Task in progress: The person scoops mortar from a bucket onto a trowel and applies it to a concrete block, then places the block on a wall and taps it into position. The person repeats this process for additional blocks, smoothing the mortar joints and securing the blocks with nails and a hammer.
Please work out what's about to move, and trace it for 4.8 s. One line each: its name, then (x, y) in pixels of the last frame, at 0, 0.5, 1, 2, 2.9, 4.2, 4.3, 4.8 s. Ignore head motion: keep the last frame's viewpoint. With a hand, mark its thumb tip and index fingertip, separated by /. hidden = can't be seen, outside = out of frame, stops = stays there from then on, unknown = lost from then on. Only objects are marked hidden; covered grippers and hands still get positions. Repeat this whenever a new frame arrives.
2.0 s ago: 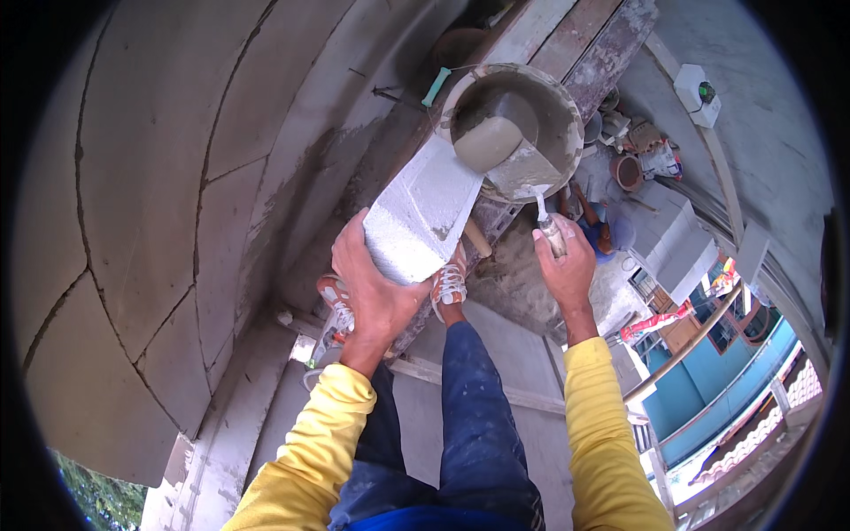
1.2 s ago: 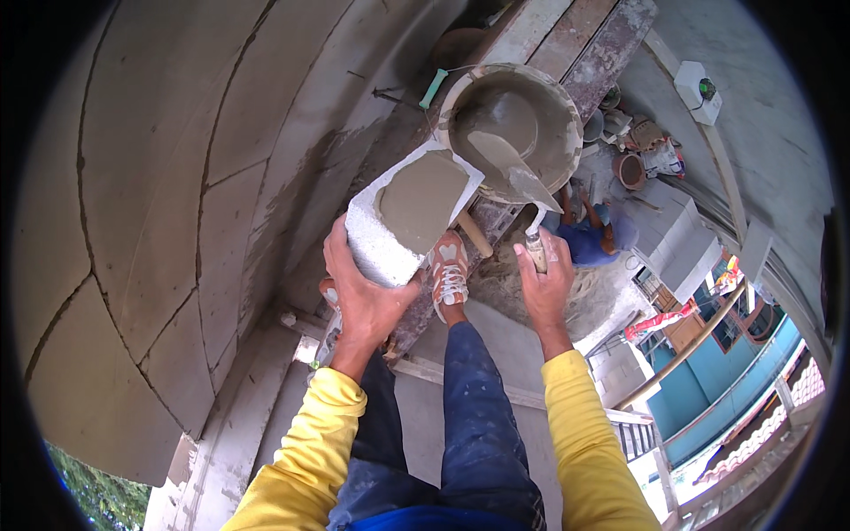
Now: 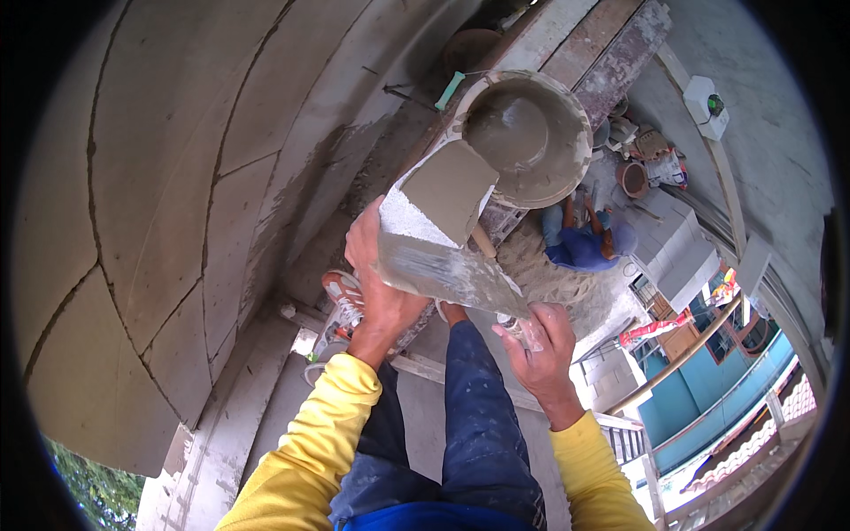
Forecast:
large white concrete block: (436, 202) (419, 203) (372, 228) (277, 384) (200, 518) (171, 453) stops
metal trowel with wooden handle: (467, 284) (503, 258) (531, 162) (311, 377) hidden hidden hidden hidden
left hand: (435, 263)/(383, 197) (431, 264)/(355, 209) (394, 279)/(315, 250) (362, 429)/(291, 415) outside/(222, 523) (277, 467)/(286, 450) (274, 467)/(281, 451) (193, 449)/(203, 424)
right hand: (499, 331)/(517, 311) (512, 303)/(526, 287) (531, 209)/(550, 194) (303, 427)/(311, 345) outside/(168, 494) (170, 465)/(146, 437) (169, 465)/(146, 437) (162, 466)/(145, 432)

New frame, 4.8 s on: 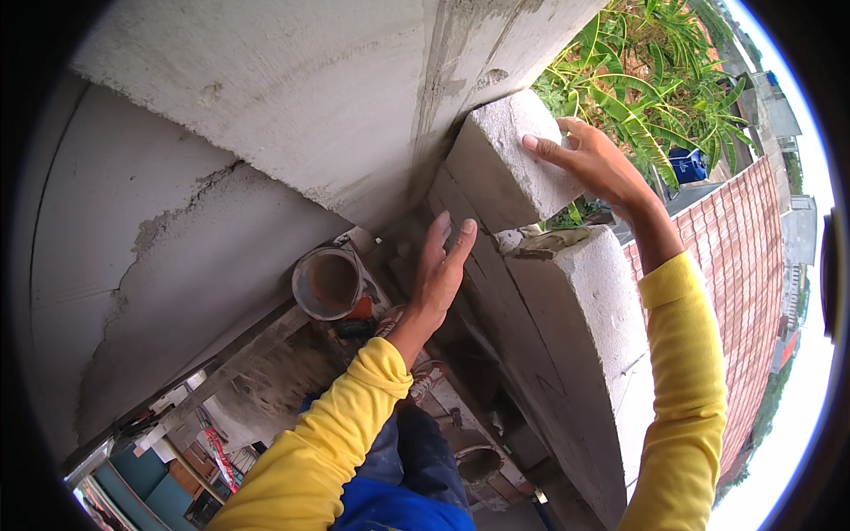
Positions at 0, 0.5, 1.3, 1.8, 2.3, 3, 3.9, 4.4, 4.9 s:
left hand: (466, 223)/(450, 214) (499, 172)/(485, 164) (445, 184)/(448, 185) (458, 166)/(465, 173) (481, 159)/(483, 168) (462, 152)/(461, 154) (405, 184)/(411, 188) (440, 169)/(437, 174) (492, 187)/(488, 180)
right hand: (524, 143)/(553, 145) (531, 146)/(549, 168) (529, 142)/(556, 169) (533, 144)/(555, 165) (537, 143)/(557, 167) (611, 211)/(639, 187) (594, 368)/(610, 353) (597, 366)/(617, 342) (571, 226)/(588, 176)

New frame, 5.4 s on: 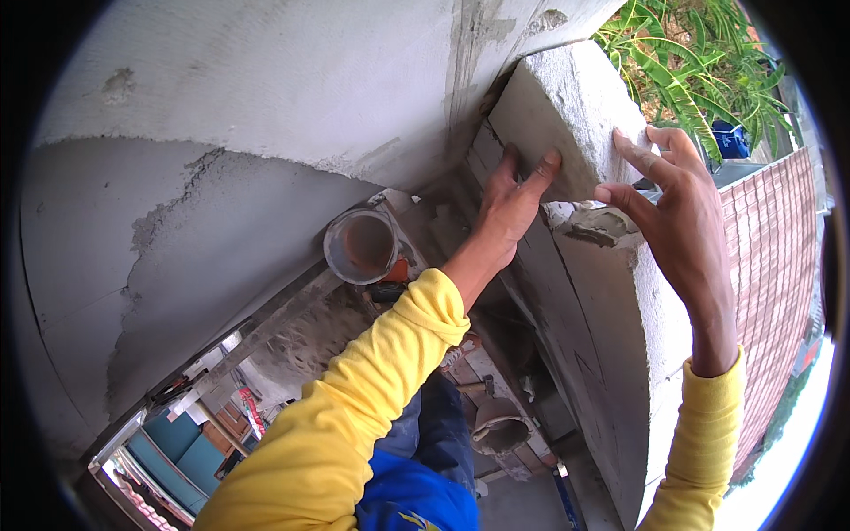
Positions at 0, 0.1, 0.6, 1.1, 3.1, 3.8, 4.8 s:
left hand: (557, 152)/(539, 138) (557, 152)/(536, 139) (551, 145)/(540, 141) (447, 274)/(429, 252) (385, 375)/(382, 345) (378, 356)/(384, 319) (382, 345)/(386, 313)
right hand: (609, 189)/(626, 139) (608, 187)/(627, 136) (604, 189)/(623, 135) (478, 352)/(490, 337) (403, 410)/(416, 408) (396, 395)/(397, 395) (407, 406)/(398, 407)

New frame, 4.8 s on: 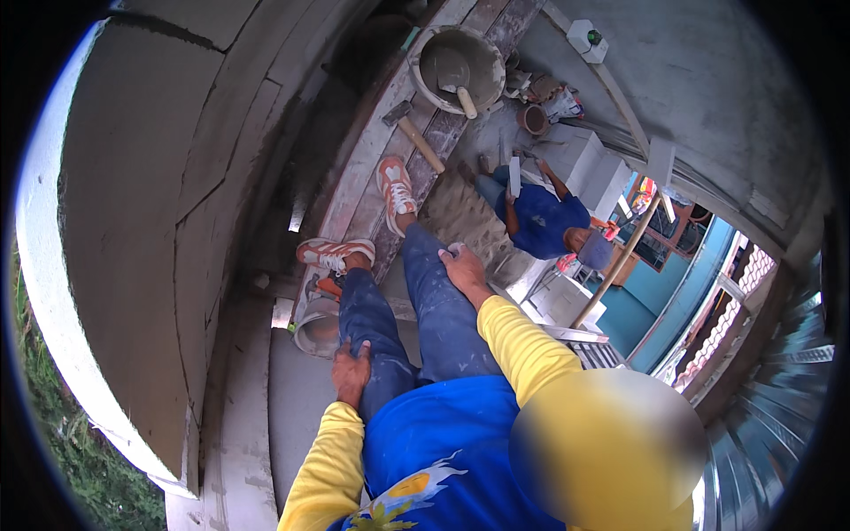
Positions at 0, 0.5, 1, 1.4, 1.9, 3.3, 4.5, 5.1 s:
thin white concrete block piece: (515, 177) (515, 177) (429, 116) (420, 123) (210, 324) (111, 370) (86, 359) (251, 422)
left hand: (367, 343)/(345, 338) (366, 338)/(342, 337) (378, 342)/(349, 336) (384, 344)/(355, 335) (382, 314)/(355, 310) (395, 276)/(380, 281) (395, 285)/(384, 290) (362, 330)/(352, 321)
right hand: (441, 253)/(452, 250) (485, 204)/(504, 193) (446, 160)/(450, 121) (441, 150)/(444, 118) (423, 205)/(392, 168) (159, 479)/(135, 484) (170, 521)/(116, 502) (306, 521)/(174, 504)

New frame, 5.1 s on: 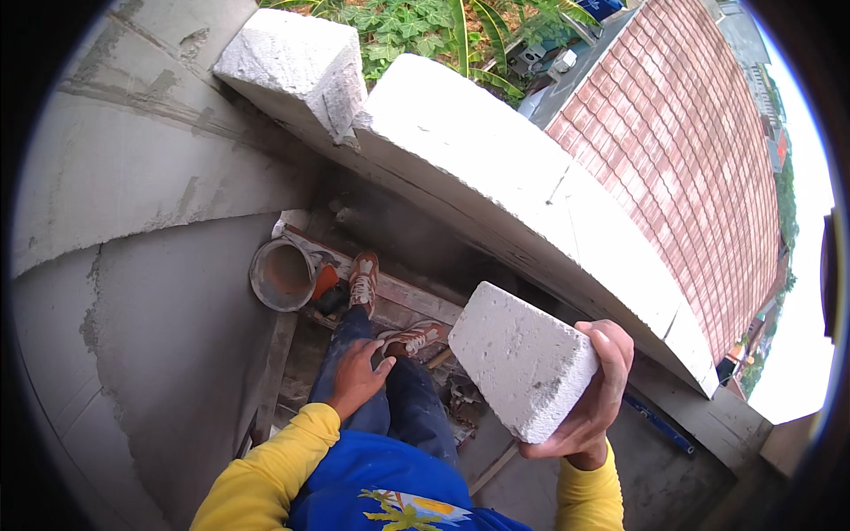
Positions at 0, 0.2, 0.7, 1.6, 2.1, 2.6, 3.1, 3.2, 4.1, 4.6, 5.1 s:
metal trowel with wooden handle: (505, 370) (505, 370) (505, 370) (510, 361) (517, 377) (406, 298) (370, 200) (369, 189) (356, 143) (303, 217) (332, 146)
thin white concrete block piece: (523, 361) (496, 354) (434, 353) (416, 350) (400, 352) (347, 349) (320, 362) (316, 365) (305, 377) (321, 354) (314, 364)
left hand: (394, 361)/(382, 343) (429, 348)/(431, 360) (437, 353)/(420, 348) (423, 349)/(401, 347) (401, 355)/(386, 351) (336, 351)/(350, 346) (307, 367)/(327, 360) (304, 370)/(325, 361) (295, 373)/(319, 365) stops
right hand: (507, 432)/(594, 327) (470, 407)/(502, 361) (488, 378)/(503, 373) (499, 368)/(500, 375) (493, 392)/(501, 396) (401, 357)/(412, 340) (307, 252)/(334, 240) (302, 235)/(332, 225) (266, 181)/(309, 176) (248, 275)/(276, 262) (331, 197)/(314, 195)

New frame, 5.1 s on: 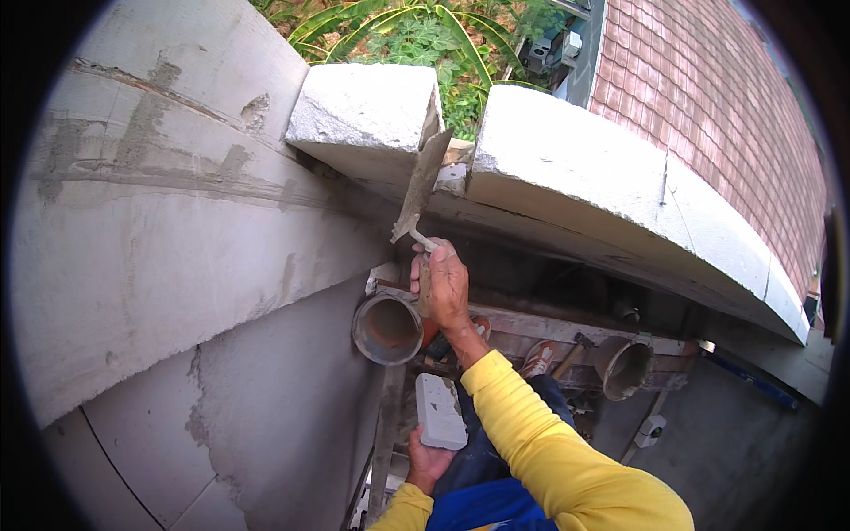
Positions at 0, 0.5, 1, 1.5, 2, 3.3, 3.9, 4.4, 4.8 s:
metal trowel with wooden handle: (420, 196) (406, 267) (441, 223) (459, 207) (458, 186) (411, 257) (542, 345) (624, 383) (616, 360)
thin white concrete block piece: (440, 412) (442, 414) (431, 425) (434, 415) (432, 417) (435, 396) (465, 367) (574, 349) (601, 352)
left hand: (420, 426)/(440, 411) (421, 426)/(442, 413) (422, 426)/(443, 414) (421, 426)/(441, 413) (420, 426)/(441, 414) (416, 422)/(442, 411) (443, 376)/(460, 368) (568, 343)/(564, 346) (602, 341)/(594, 347)
right hand: (438, 248)/(415, 249) (424, 312)/(417, 325) (390, 285)/(406, 276) (398, 261)/(413, 256) (390, 254)/(414, 239) (348, 315)/(382, 290) (545, 394)/(554, 382) (615, 398)/(614, 403) (613, 369)/(610, 373)

